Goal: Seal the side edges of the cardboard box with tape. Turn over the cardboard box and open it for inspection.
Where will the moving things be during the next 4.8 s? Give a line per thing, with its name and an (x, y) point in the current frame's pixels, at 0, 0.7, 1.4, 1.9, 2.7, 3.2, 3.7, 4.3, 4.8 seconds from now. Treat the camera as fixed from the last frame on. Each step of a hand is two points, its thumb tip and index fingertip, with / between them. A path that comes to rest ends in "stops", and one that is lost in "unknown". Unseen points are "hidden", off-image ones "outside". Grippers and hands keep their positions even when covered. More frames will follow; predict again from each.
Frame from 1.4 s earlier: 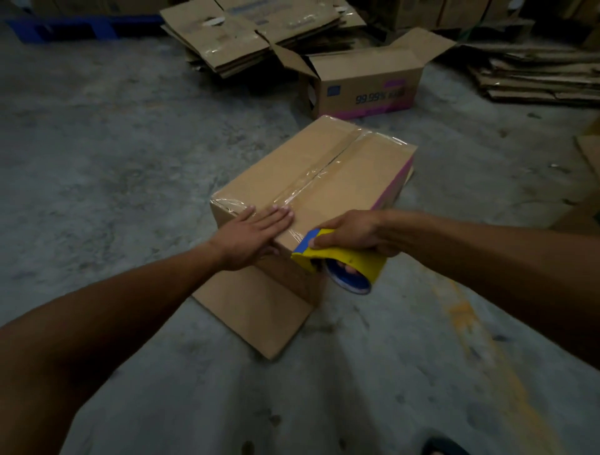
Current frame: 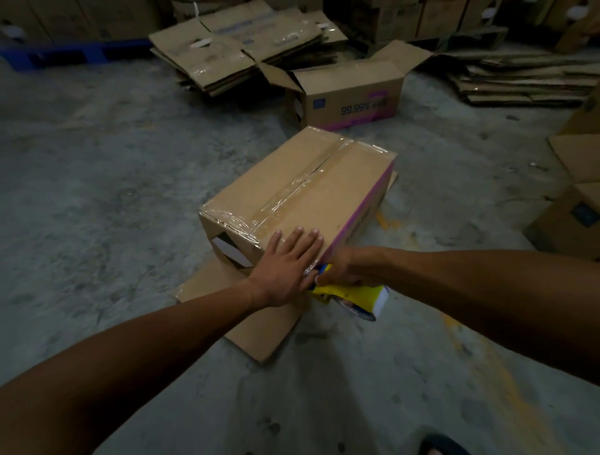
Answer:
cardboard box with pink stripe and taped seams: (298, 206) (281, 229) (275, 224) (268, 229) (269, 246) (274, 264) (272, 262) (260, 194) (268, 214)
blue and yellow tape dispenser: (352, 296) (293, 334) (281, 349) stops
left hand: (315, 271)/(317, 239) (198, 290)/(214, 262) (188, 266)/(165, 257) (174, 259)/(154, 249) (184, 235)/(157, 224) (184, 227)/(167, 214) (182, 209)/(161, 199) (145, 195)/(107, 173) (147, 180)/(149, 187)
right hand: (318, 277)/(322, 271) (311, 365)/(264, 330) (263, 309)/(256, 299) (331, 214)/(353, 202) (331, 205)/(344, 188) (333, 193)/(345, 178) (328, 183)/(342, 168) (356, 135)/(365, 122) (344, 153)/(348, 153)

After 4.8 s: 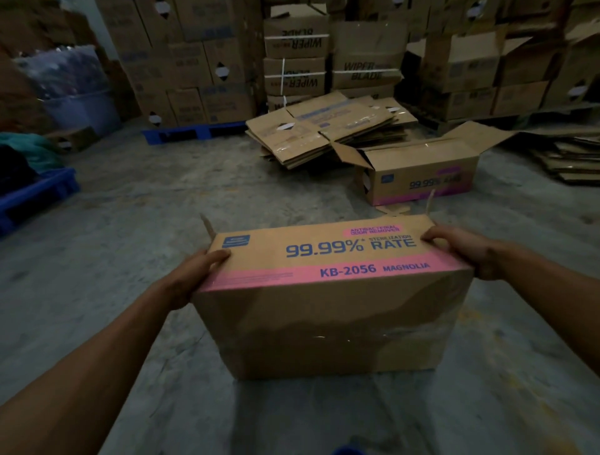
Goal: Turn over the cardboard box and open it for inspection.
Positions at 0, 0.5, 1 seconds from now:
cardboard box with pink stripe and taped seams: (333, 293) (320, 250) (315, 276)
left hand: (230, 250)/(230, 254) (217, 236)/(208, 218) (226, 300)/(202, 266)
right hand: (419, 239)/(421, 237) (414, 226)/(432, 191) (401, 288)/(430, 237)

